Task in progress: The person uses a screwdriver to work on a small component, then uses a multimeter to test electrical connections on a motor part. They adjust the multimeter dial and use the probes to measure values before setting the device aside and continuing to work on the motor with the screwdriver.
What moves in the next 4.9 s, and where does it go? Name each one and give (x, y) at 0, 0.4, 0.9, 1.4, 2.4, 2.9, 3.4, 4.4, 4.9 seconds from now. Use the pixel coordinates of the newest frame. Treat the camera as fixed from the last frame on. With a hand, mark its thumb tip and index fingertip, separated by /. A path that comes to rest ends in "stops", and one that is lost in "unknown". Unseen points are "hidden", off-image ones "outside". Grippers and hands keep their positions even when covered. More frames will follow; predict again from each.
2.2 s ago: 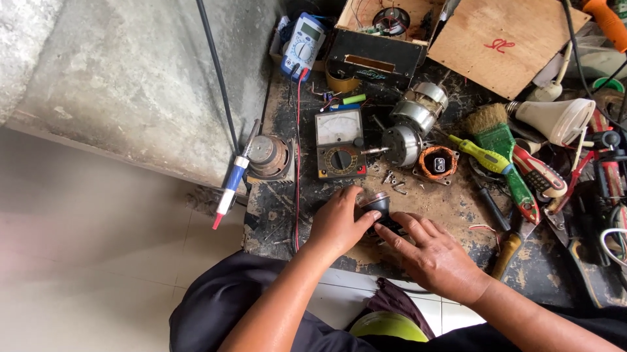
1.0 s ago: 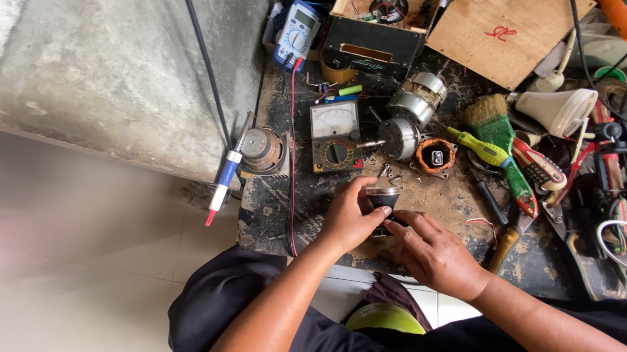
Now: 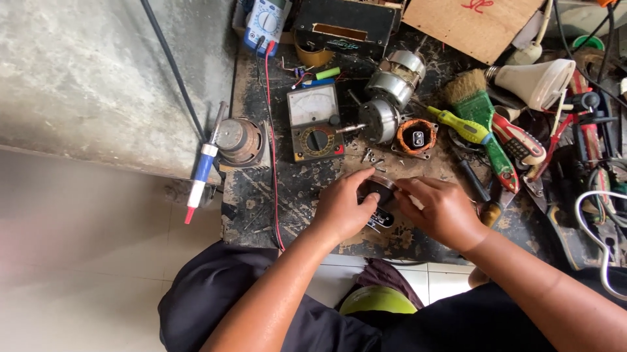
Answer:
small black lamp component with silver rim: (378, 192) (384, 194) (372, 187) (366, 182) (371, 187) stops
yellow-green screwdriver: (456, 124) (456, 124) (490, 116) (450, 165) (396, 218) (412, 210) (411, 207) (414, 214) (400, 236)
left hand: (378, 202)/(376, 176) (389, 200)/(374, 171) (374, 186)/(362, 161) (362, 169)/(359, 153) (385, 165)/(392, 171) (373, 201)/(382, 197) (362, 201)/(375, 199) (366, 206)/(382, 204) (362, 229)/(403, 206)
right hand: (399, 194)/(397, 186) (431, 159)/(430, 157) (508, 134)/(506, 115) (477, 176)/(476, 164) (407, 241)/(400, 212) (417, 225)/(415, 201) (422, 220)/(411, 202) (420, 223)/(410, 204) (408, 246)/(395, 225)

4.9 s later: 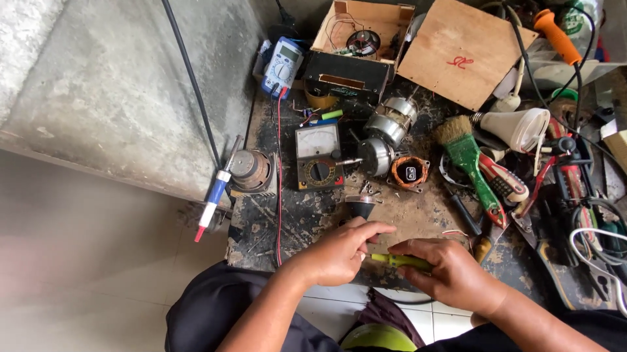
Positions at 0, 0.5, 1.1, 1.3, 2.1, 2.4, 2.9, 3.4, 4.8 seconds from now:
small black lamp component with silver rim: (361, 208) (361, 208) (361, 208) (361, 208) (367, 209) (371, 207) (372, 205) (374, 205) (371, 200)
yellow-green screwdriver: (392, 260) (393, 252) (393, 264) (391, 257) (404, 225) (400, 223) (393, 210) (390, 205) (391, 212)
left hand: (358, 253)/(396, 233) (342, 242)/(336, 256) (368, 258)/(369, 269) (349, 247)/(354, 257) (377, 212)/(351, 197) (380, 210)/(356, 200) (378, 210)/(356, 200) (380, 211)/(356, 196) (364, 219)/(357, 190)
right hand: (401, 272)/(389, 251) (399, 263)/(389, 245) (401, 273)/(390, 264) (400, 265)/(390, 255) (404, 237)/(394, 213) (409, 239)/(394, 215) (415, 228)/(401, 213) (412, 227)/(400, 214) (415, 231)/(397, 215)

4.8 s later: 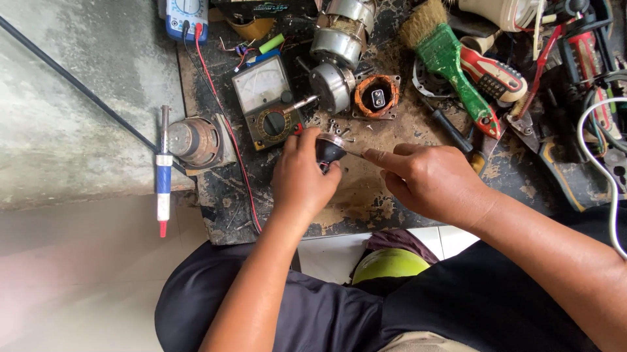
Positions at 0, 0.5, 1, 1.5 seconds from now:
left hand: (334, 168)/(319, 135) (337, 172)/(325, 141) (337, 161)/(318, 136) (336, 147)/(317, 139)

